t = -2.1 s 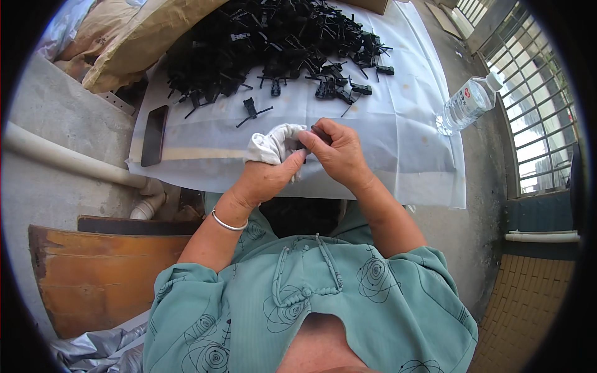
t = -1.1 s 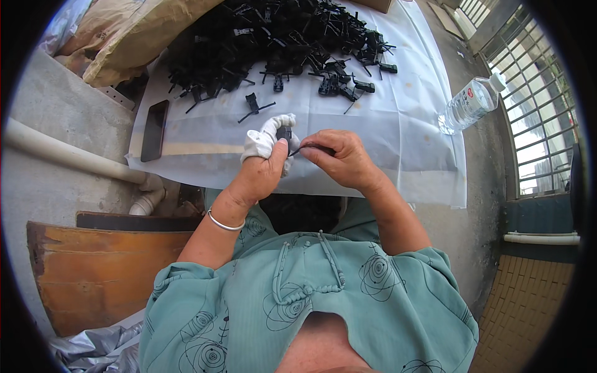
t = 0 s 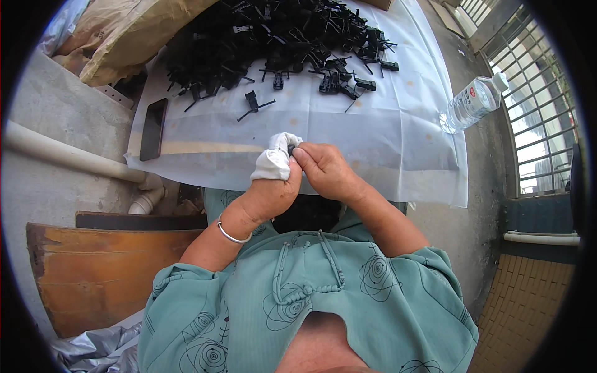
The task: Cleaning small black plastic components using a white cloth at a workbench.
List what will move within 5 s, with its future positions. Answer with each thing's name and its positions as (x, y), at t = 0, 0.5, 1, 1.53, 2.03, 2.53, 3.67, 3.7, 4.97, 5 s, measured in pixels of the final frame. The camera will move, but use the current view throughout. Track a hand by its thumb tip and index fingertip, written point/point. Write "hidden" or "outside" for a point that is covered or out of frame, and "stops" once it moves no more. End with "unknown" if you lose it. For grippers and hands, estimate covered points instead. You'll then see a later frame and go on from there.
small black plastic component: (253, 102) (256, 102) (252, 63) (261, 74) (273, 90) (289, 112) (295, 150) (295, 151) (300, 157) (299, 157)
bunch of black plastic components: (334, 44) (334, 44) (334, 44) (335, 52) (312, 101) (305, 93) stops
left hand: (294, 157)/(298, 140) (259, 96)/(249, 94) (254, 65)/(254, 52) (294, 55)/(297, 44) (264, 91)/(267, 79) (289, 116)/(286, 103) (299, 157)/(298, 135) (299, 157)/(297, 134) (300, 169)/(303, 152) (300, 170)/(303, 152)
right hand: (295, 152)/(299, 165) (320, 131)/(327, 141) (398, 46)/(399, 51) (345, 28)/(355, 35) (320, 66)/(327, 67) (290, 137)/(295, 124) (300, 146)/(309, 159) (299, 145)/(308, 160) (301, 164)/(308, 172) (301, 165)/(307, 172)

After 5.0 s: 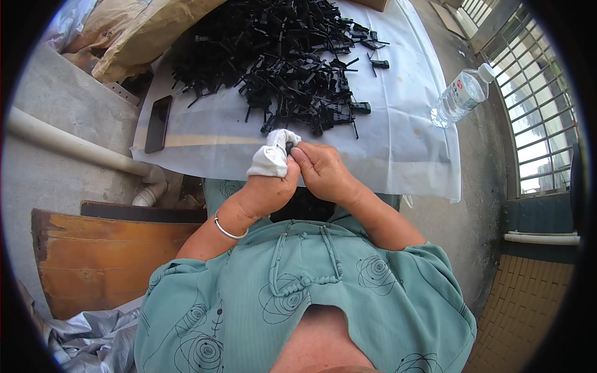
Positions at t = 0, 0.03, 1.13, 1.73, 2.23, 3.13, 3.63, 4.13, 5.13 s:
small black plastic component: (290, 147) (290, 148) (309, 169) hidden hidden (303, 185) (292, 172) stops
left hand: (292, 160)/(294, 144) (292, 161)/(294, 144) (305, 164)/(312, 142) (279, 210)/(278, 198) (279, 213)/(281, 182) (286, 202)/(278, 180) (291, 172)/(286, 156) (292, 179)/(292, 156) (291, 180)/(301, 159)
right hand: (292, 155)/(299, 163) (292, 155)/(299, 163) (311, 155)/(311, 163) (304, 201)/(307, 202) (325, 185)/(323, 178) (316, 193)/(316, 180) (293, 198)/(289, 185) (302, 171)/(307, 176) (297, 175)/(302, 168)

